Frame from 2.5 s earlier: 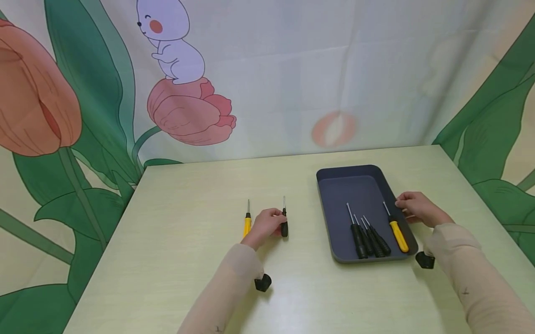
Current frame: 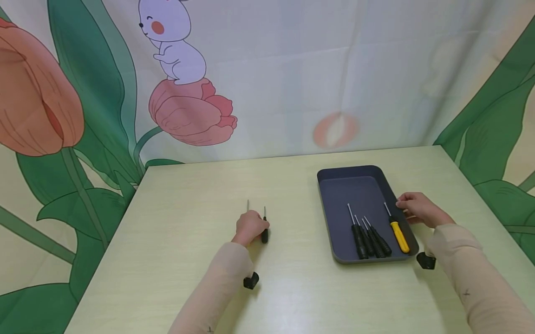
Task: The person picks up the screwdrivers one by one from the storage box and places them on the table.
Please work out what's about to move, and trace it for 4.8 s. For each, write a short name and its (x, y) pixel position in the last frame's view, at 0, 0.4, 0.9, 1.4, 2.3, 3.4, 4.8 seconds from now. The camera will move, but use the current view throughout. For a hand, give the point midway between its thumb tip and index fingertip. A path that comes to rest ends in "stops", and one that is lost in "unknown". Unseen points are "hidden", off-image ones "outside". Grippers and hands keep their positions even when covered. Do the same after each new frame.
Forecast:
left hand: (259, 221) (258, 221) (258, 221) (256, 220) (259, 215) (286, 212) (318, 214)

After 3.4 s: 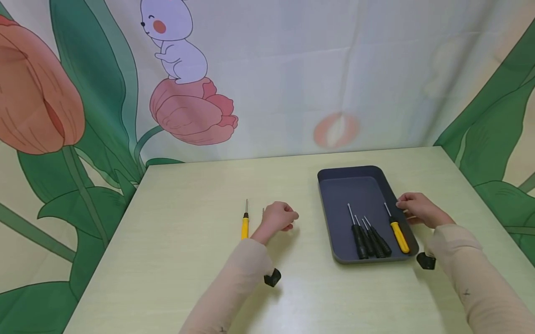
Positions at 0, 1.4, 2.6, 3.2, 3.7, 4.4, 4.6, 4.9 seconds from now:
left hand: (286, 212) (319, 214) (342, 223) (341, 230) stops

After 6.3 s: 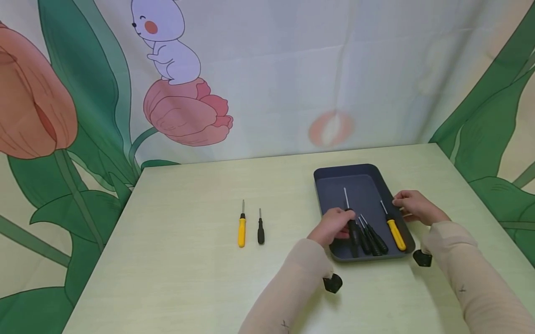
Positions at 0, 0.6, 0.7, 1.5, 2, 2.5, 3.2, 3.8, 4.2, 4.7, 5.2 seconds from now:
long black screwdriver: (350, 220) (342, 212) (340, 210) (322, 202) (310, 202) (298, 205) (284, 214) (278, 218) (277, 219) stops
left hand: (338, 211) (330, 206) (328, 204) (312, 197) (301, 197) (290, 201) (278, 208) (272, 212) (270, 213) stops

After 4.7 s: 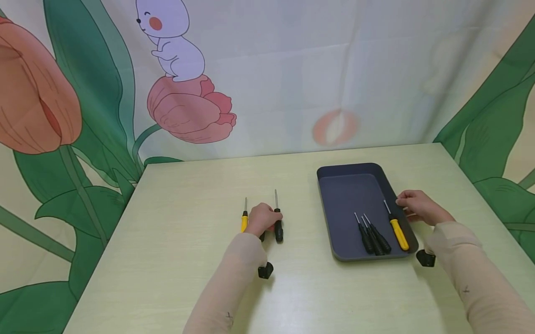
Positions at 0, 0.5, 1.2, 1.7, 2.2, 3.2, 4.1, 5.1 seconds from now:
left hand: (271, 213) (270, 214) (269, 216) (269, 208) (277, 207) (309, 206) (337, 213) (347, 223)

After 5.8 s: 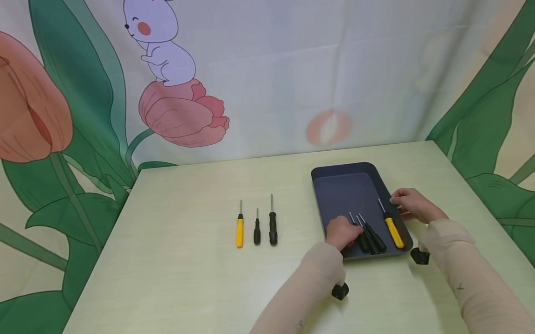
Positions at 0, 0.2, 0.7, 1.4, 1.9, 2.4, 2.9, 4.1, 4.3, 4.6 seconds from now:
short black screwdriver: (360, 235) (360, 235) (359, 235) (357, 234) (357, 233) (354, 225) (347, 217) (315, 205) (310, 205) (304, 208)
left hand: (343, 227) (343, 227) (342, 226) (341, 225) (342, 222) (340, 216) (333, 208) (306, 198) (301, 199) (295, 201)

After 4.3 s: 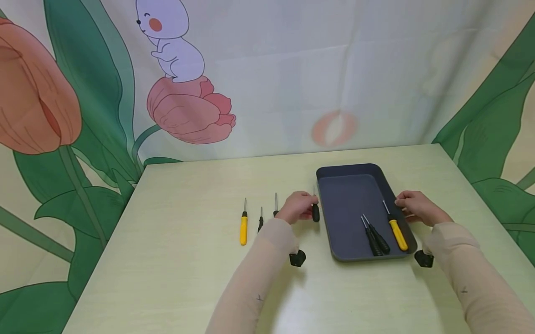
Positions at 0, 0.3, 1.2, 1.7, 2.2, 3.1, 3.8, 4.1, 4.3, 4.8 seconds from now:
short black screwdriver: (315, 205) (309, 208) (299, 218) (296, 222) (295, 222) (292, 224) stops
left hand: (306, 198) (300, 201) (291, 209) (287, 213) (286, 214) (284, 215) (281, 210) (286, 210) (292, 209) (305, 210)

